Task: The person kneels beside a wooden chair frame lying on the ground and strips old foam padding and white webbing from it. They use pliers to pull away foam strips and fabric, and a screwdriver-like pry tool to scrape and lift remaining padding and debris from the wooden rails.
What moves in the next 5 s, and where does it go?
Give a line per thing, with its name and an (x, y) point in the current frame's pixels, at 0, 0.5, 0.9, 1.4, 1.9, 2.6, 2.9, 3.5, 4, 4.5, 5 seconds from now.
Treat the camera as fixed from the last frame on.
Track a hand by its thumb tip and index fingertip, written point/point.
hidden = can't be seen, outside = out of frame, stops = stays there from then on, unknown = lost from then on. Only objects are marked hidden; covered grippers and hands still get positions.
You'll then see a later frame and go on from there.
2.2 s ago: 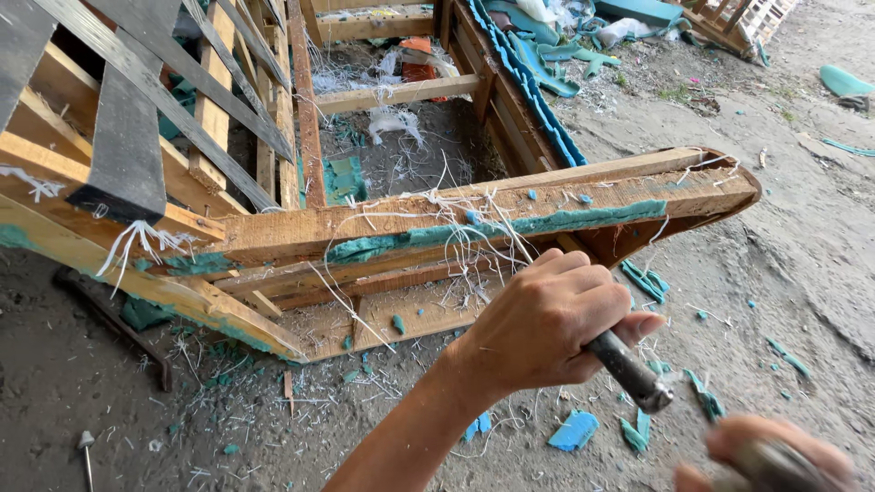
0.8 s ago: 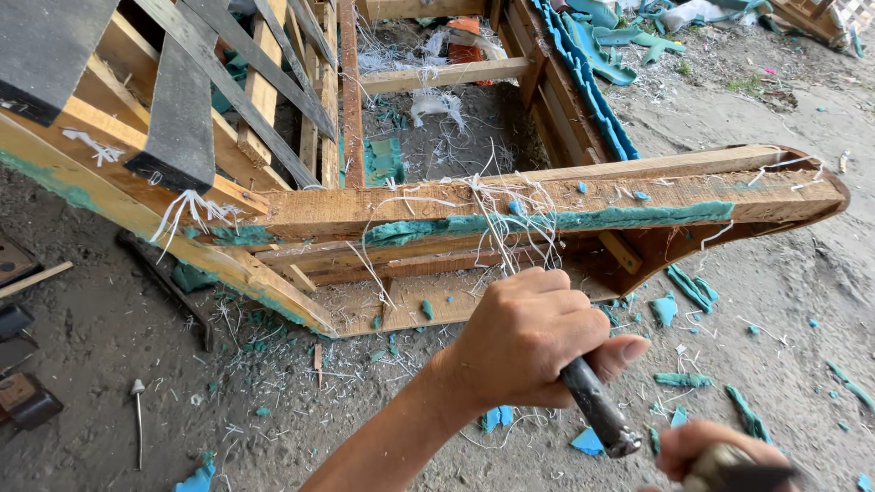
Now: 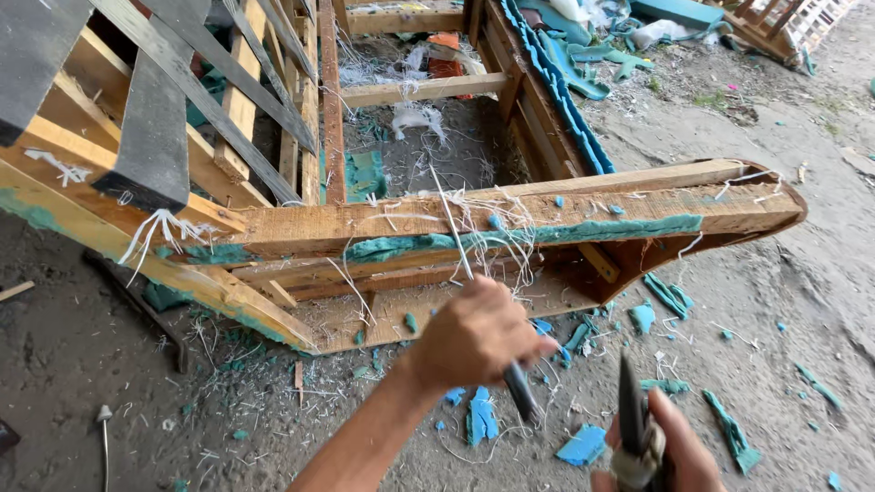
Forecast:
black-handled screwdriver pry tool: (506, 362) (579, 415) (553, 378) (552, 378) (571, 391) (554, 429) (298, 239) (239, 195) (255, 175) (260, 178) (249, 185)
needle-nose pliers: (634, 440) (661, 422) (662, 421) (663, 420) (665, 419) (680, 393) (577, 352) (466, 273) (503, 255) (453, 272) (491, 256)
left hand: (557, 343)/(507, 353) (625, 380)/(565, 385) (610, 344)/(552, 365) (603, 348)/(545, 368) (594, 363)/(557, 370) (582, 373)/(537, 390) (394, 161)/(345, 237) (312, 126)/(305, 225) (311, 122)/(321, 224) (315, 122)/(317, 233) (332, 130)/(325, 236)
right hand: (611, 443)/(650, 389) (654, 397)/(659, 362) (664, 462)/(684, 420) (612, 446)/(626, 435) (631, 475)/(657, 382) (691, 424)/(645, 355) (571, 399)/(549, 346) (470, 287)/(428, 275) (518, 289)/(522, 274) (461, 281)/(422, 291) (500, 294)/(513, 276)

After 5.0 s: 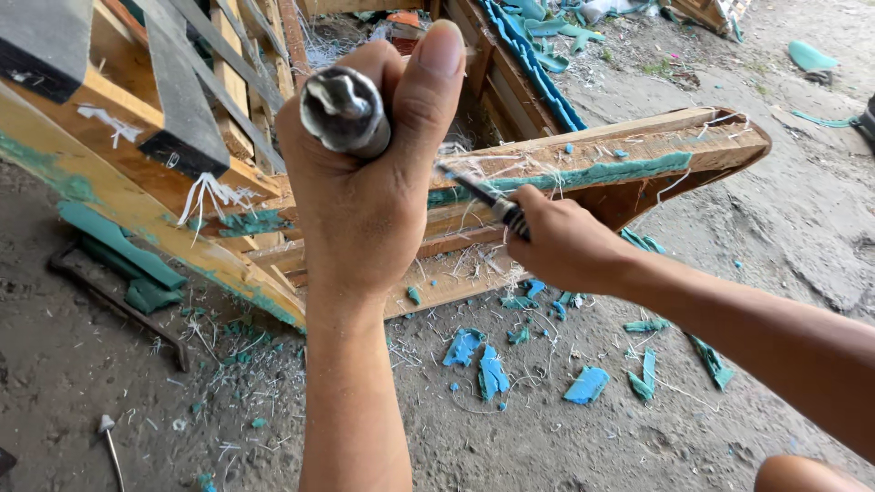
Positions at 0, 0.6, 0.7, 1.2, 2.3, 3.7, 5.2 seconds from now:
black-handled screwdriver pry tool: (349, 115) (397, 106) (423, 107) (400, 120) (442, 178) (646, 252) (637, 293)
needle-nose pliers: (503, 209) (628, 208) (605, 199) (563, 197) (634, 259) (576, 373) (560, 366)
tangle of white webbing threads: (489, 184) (532, 210) (541, 213) (536, 212) (568, 223) (581, 345) (539, 367)
left hand: (438, 51)/(408, 167) (484, 58)/(444, 168) (511, 59)/(458, 171) (496, 62)/(449, 172) (541, 135)/(487, 206) (622, 222)/(634, 180) (622, 282)/(641, 262)
right hand: (516, 244)/(524, 227) (648, 241)/(651, 223) (616, 231)/(624, 231) (555, 221)/(566, 235) (629, 291)/(622, 288) (607, 385)/(590, 376) (592, 373)/(586, 376)

